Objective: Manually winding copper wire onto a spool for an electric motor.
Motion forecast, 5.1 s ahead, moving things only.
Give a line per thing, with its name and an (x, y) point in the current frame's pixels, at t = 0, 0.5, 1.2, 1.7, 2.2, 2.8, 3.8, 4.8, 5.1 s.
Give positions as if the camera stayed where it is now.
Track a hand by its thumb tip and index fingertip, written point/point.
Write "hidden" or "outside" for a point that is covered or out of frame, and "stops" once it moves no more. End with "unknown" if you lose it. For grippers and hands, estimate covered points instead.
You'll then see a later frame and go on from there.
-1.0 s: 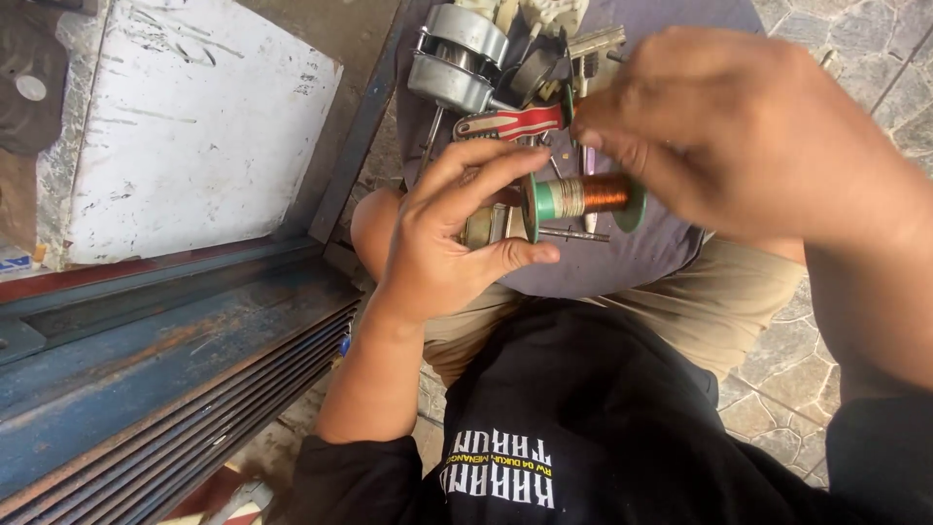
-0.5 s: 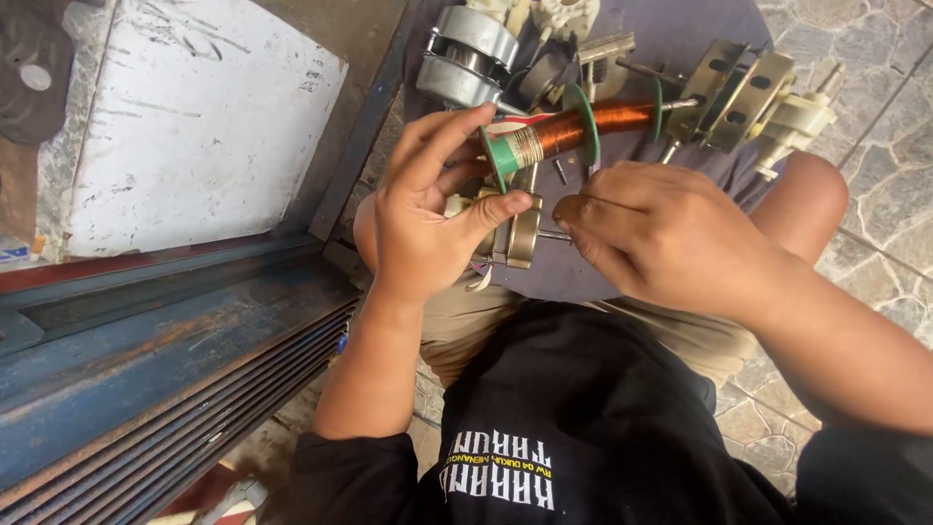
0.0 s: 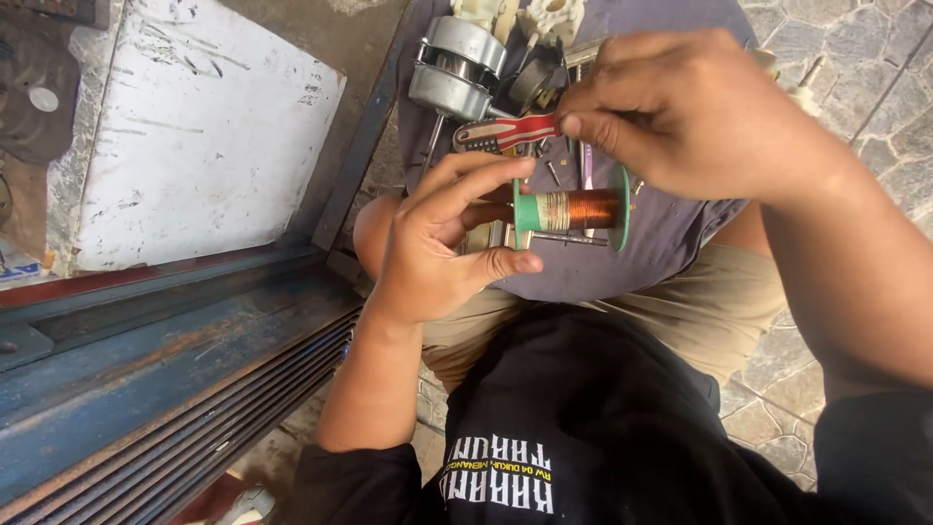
green spool of copper wire with a white band: (571, 210) (529, 147) (531, 174) (551, 178) (555, 186) (523, 145) (532, 147) (542, 152) (562, 189)
left hand: (538, 264)/(522, 166) (514, 203)/(475, 123) (502, 223)/(480, 143) (534, 226)/(505, 140) (536, 229)/(511, 150) (509, 201)/(467, 122) (517, 204)/(476, 122) (536, 211)/(488, 118) (541, 243)/(515, 143)
right hand: (563, 126)/(561, 119) (560, 223)/(558, 210) (556, 193)/(541, 193) (572, 142)/(563, 127) (573, 124)/(568, 116) (553, 216)/(544, 204) (561, 226)/(579, 225) (574, 215)/(580, 222) (580, 154)/(572, 157)

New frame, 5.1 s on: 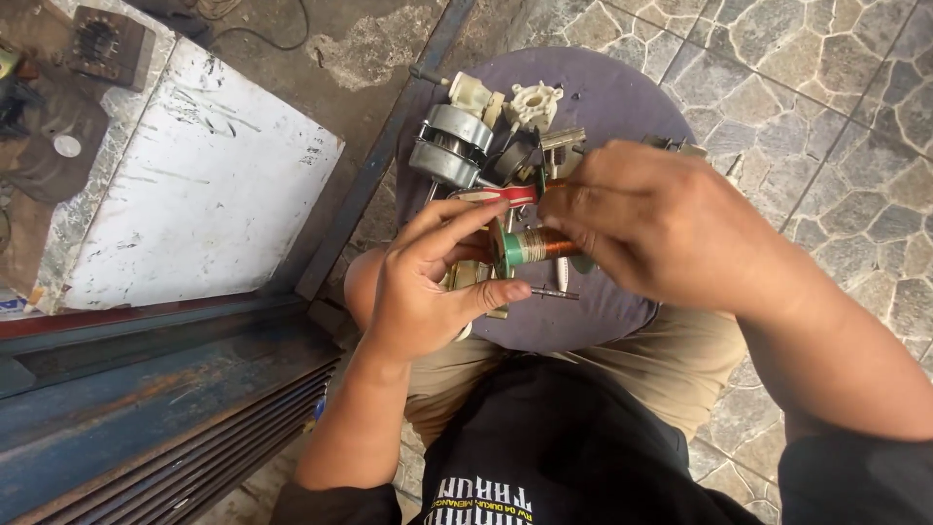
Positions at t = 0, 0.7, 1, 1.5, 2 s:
green spool of copper wire with a white band: (539, 245) (517, 210) (532, 231) (532, 244) (517, 209)
left hand: (521, 290)/(500, 206) (506, 259)/(472, 184) (521, 279)/(492, 198) (500, 293)/(488, 206) (508, 259)/(474, 183)
right hand: (554, 217)/(547, 219) (541, 257)/(541, 263) (548, 203)/(544, 194) (530, 197)/(524, 194) (543, 226)/(555, 240)

